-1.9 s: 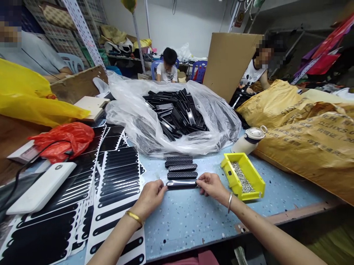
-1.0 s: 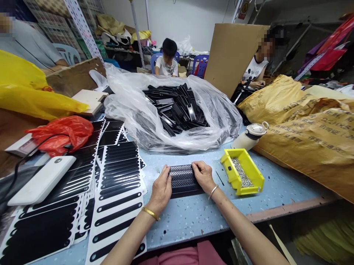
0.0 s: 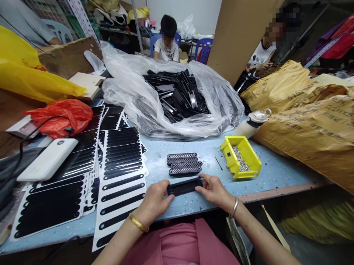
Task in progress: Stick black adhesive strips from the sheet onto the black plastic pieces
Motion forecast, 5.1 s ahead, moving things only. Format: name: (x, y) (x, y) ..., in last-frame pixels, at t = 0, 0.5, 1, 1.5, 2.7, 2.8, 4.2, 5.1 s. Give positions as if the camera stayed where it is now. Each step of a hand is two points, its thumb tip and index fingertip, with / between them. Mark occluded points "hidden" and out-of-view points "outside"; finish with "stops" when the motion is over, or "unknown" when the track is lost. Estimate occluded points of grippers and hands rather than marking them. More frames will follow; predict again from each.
black patterned plastic piece: (185, 187) (186, 181) stops
black adhesive strip: (113, 236) (113, 236) (113, 236) (113, 236) (113, 236) outside (128, 219) (158, 237)
left hand: (170, 194)/(170, 192) (168, 184)/(168, 180) (165, 175)/(166, 164) (166, 171)/(166, 159) (86, 222)/(87, 221) (95, 239)/(94, 250) (104, 235)/(107, 242) (162, 208)/(170, 227)
right hand: (198, 188)/(197, 180) (202, 181)/(202, 173) (207, 171)/(200, 165) (204, 160)/(198, 157) (149, 217)/(147, 217) (144, 225)/(140, 227) (158, 196)/(164, 199) (196, 201)/(193, 214)

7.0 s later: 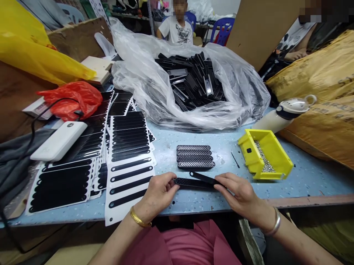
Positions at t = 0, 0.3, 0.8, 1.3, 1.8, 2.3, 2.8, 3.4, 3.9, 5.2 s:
black patterned plastic piece: (196, 185) (192, 186) (191, 185) (190, 185) (190, 185) (190, 184) (191, 184) (191, 184) (193, 183) (189, 180)
black adhesive strip: (209, 180) (192, 183) (191, 182) (190, 182) (190, 182) (190, 181) (191, 182) (192, 181) (194, 181) (190, 179)
thin metal pick tool: (235, 160) (235, 160) (235, 160) (235, 160) (235, 160) (235, 160) (235, 160) (235, 160) (235, 160) (229, 166)
left hand: (176, 184)/(179, 181) (178, 186)/(182, 178) (179, 186)/(181, 178) (178, 185)/(181, 178) (178, 178)/(180, 177) (180, 176)/(180, 178) (181, 176)/(180, 180) (182, 176)/(180, 179) (182, 175)/(179, 179) (203, 184)/(203, 182)
right hand: (217, 185)/(212, 181) (210, 188)/(204, 182) (206, 187)/(203, 187) (205, 186)/(202, 187) (205, 186)/(203, 188) (206, 186)/(203, 189) (207, 186)/(202, 182) (206, 186)/(203, 181) (207, 187)/(205, 180) (233, 169)/(225, 162)

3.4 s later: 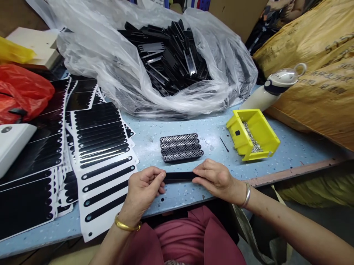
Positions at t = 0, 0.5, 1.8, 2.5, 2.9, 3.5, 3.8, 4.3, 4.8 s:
thin metal pick tool: (224, 144) (224, 144) (220, 153) (199, 189) (207, 186) (208, 181) (208, 180) (204, 177) (203, 177)
left hand: (168, 172)/(166, 176) (168, 172)/(166, 176) (192, 176)/(192, 174) (196, 184)/(194, 192) (194, 182)/(195, 172) (195, 176)/(193, 176) stops
right hand: (195, 179)/(191, 174) (196, 180)/(194, 172) (222, 155)/(214, 149) (207, 196)/(199, 193) (211, 187)/(206, 189) (212, 181)/(208, 188) (209, 180)/(208, 187) (209, 180)/(202, 179) (209, 180)/(202, 183)

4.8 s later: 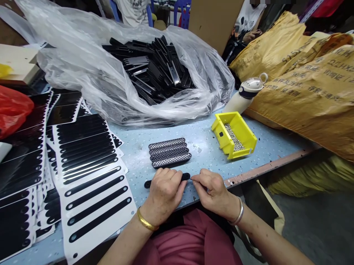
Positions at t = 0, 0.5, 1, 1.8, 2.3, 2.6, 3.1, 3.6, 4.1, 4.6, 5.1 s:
thin metal pick tool: (191, 179) (191, 179) (191, 178) (205, 161) (210, 149) (212, 155) stops
left hand: (184, 178)/(183, 180) (184, 178)/(184, 179) (184, 179)/(186, 178) (184, 179)/(185, 175) (183, 178)/(185, 175) (183, 179)/(185, 177) (171, 182)/(170, 178) (170, 183)/(168, 180) (169, 183)/(168, 179) (169, 182)/(168, 180) (173, 185)/(169, 176)
right hand: (197, 181)/(191, 185) (194, 178)/(191, 184) (194, 178)/(191, 183) (208, 165)/(207, 170) (213, 154)/(210, 158) (198, 172)/(199, 177) (185, 176)/(189, 182) (185, 175)/(190, 182) (187, 174)/(193, 182) (187, 175)/(193, 181) (189, 169)/(188, 172)

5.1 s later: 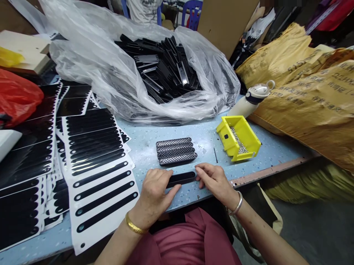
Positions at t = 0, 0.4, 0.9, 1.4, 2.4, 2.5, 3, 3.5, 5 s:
black adhesive strip: (108, 211) (108, 211) (108, 211) (108, 211) (116, 219) (116, 219) (168, 177) (174, 199) (190, 148)
white backing sheet of black strips: (96, 163) (96, 163) (96, 163) (110, 170) (108, 169) (108, 168) (100, 173) (96, 169) (96, 169)
left hand: (179, 182)/(176, 174) (140, 182)/(147, 177) (50, 231)/(51, 228) (62, 247)/(72, 229) (102, 229)/(111, 238) (104, 228)/(112, 238) (45, 254)/(49, 244) (152, 195)/(151, 210) (161, 168)/(160, 163)
right hand: (196, 168)/(194, 171) (193, 171)/(193, 180) (184, 172)/(192, 172) (137, 228)/(136, 217) (105, 237)/(111, 230) (100, 233)/(108, 230) (188, 169)/(186, 165) (204, 195)/(195, 180) (200, 155)/(196, 154)

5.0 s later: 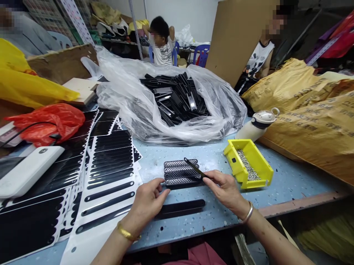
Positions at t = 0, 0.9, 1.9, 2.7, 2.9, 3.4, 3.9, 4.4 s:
black patterned plastic piece: (184, 183) (181, 188) stops
black adhesive strip: (196, 170) (181, 186) stops
right hand: (206, 178)/(202, 177) (196, 189)/(191, 187) (194, 187)/(192, 188) (195, 189)/(193, 189) (195, 189)/(193, 189) (195, 188)/(192, 188) (196, 188)/(192, 186) (196, 189)/(193, 190)

